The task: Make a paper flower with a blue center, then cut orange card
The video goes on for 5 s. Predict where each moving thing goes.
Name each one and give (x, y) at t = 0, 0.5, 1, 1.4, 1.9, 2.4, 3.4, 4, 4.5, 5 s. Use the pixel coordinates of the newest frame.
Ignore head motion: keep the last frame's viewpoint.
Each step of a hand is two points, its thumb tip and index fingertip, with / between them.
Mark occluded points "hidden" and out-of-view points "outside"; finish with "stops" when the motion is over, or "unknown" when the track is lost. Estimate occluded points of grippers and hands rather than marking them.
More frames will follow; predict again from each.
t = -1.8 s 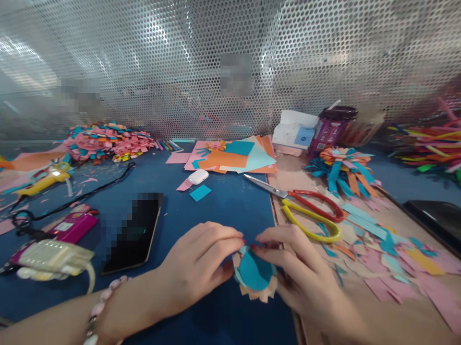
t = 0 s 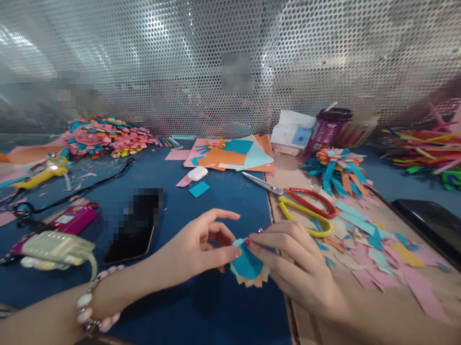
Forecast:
paper flower with blue center: (249, 263) (240, 235) (239, 238) (235, 237) (236, 238) (237, 237) (232, 222) stops
left hand: (240, 248)/(240, 220) (231, 233)/(231, 210) (238, 245)/(237, 229) (235, 237)/(228, 234) (240, 250)/(238, 235) (240, 247)/(234, 231) (234, 227)/(229, 213) (233, 225)/(227, 213) (231, 224)/(225, 212) (232, 226)/(229, 216)
right hand: (262, 252)/(250, 248) (259, 227)/(250, 209) (246, 237)/(250, 248) (245, 240)/(244, 245) (242, 241)/(244, 240) (246, 237)/(247, 236) (253, 222)/(246, 208) (315, 247)/(291, 249) (288, 252)/(256, 243) (293, 257)/(260, 229)

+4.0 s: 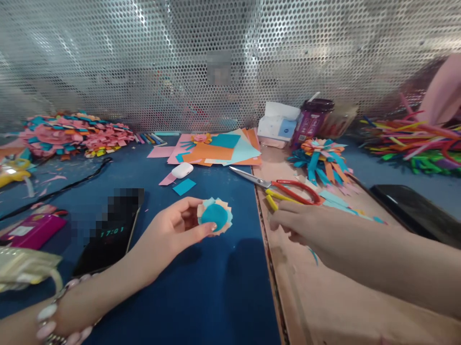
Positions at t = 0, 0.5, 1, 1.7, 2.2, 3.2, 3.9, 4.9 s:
paper flower with blue center: (215, 217) (214, 214) (217, 216) (224, 227) (232, 200) (220, 198) (226, 205) hidden
left hand: (218, 222)/(212, 210) (216, 221)/(210, 208) (217, 222)/(214, 212) (223, 235)/(216, 222) (229, 201)/(228, 191) (217, 207)/(216, 192) (222, 212)/(224, 197) (217, 195)/(222, 202)
right hand: (302, 237)/(280, 241) (276, 245)/(244, 238) (281, 249)/(247, 223) (222, 235)/(234, 241) (231, 200)/(238, 201) (228, 192)/(230, 198) (224, 212)/(228, 198) (227, 210)/(224, 210)

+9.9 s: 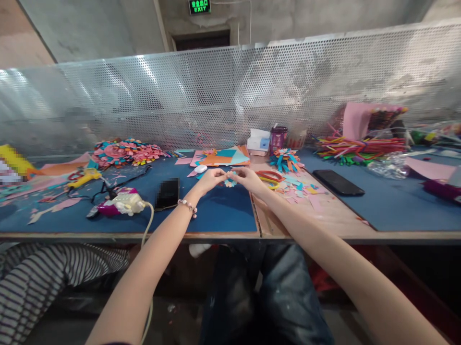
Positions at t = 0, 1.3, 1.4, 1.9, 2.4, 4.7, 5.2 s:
orange card: (217, 160) (217, 160) (217, 160) (217, 160) (206, 160) (203, 173) (208, 174)
left hand: (231, 176)/(229, 179) (194, 171)/(188, 168) (197, 170)/(188, 169) (198, 170)/(191, 166) unknown
right hand: (229, 175)/(231, 176) (223, 166)/(223, 162) (223, 166)/(224, 162) (223, 164)/(225, 161) (211, 162)/(210, 164) (234, 149)/(232, 146) (246, 161)/(251, 161)

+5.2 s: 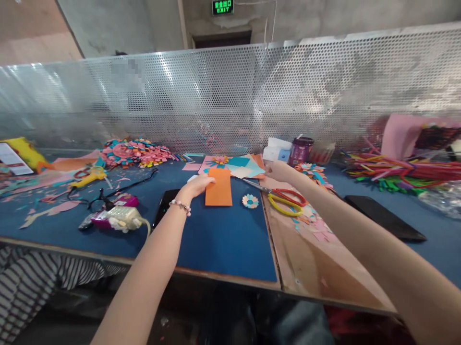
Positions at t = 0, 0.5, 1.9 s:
orange card: (216, 185) (223, 188) (239, 211)
red and yellow scissors: (276, 196) (276, 194) (255, 172)
right hand: (261, 174)/(267, 175) (279, 200)/(292, 200) (253, 199)/(265, 171)

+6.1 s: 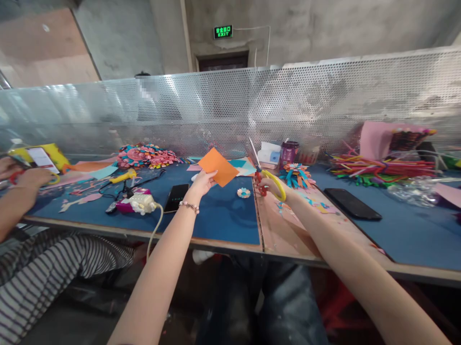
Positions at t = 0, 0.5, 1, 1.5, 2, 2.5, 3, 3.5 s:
red and yellow scissors: (261, 173) (259, 181) (257, 181) stops
right hand: (255, 177)/(255, 174) (255, 181)/(259, 186) (255, 184)/(254, 185) stops

